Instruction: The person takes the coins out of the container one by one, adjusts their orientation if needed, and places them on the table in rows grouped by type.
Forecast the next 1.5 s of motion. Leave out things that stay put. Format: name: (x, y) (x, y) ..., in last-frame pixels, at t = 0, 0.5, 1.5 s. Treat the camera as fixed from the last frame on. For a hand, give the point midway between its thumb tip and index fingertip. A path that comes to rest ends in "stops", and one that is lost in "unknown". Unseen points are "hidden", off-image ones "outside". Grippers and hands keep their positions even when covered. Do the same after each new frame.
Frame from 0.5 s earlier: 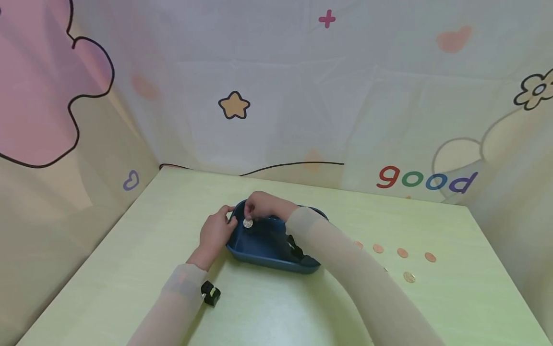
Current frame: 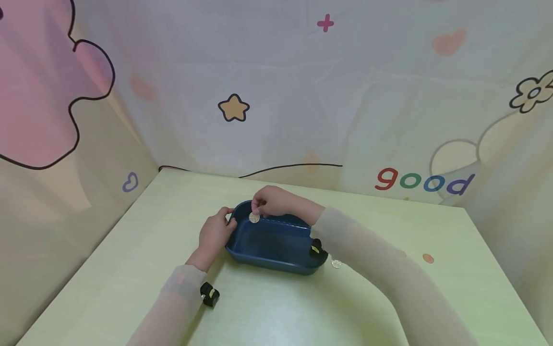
gold coin: (254, 217) (285, 221) (361, 242)
right hand: (260, 211) (289, 214) (359, 236)

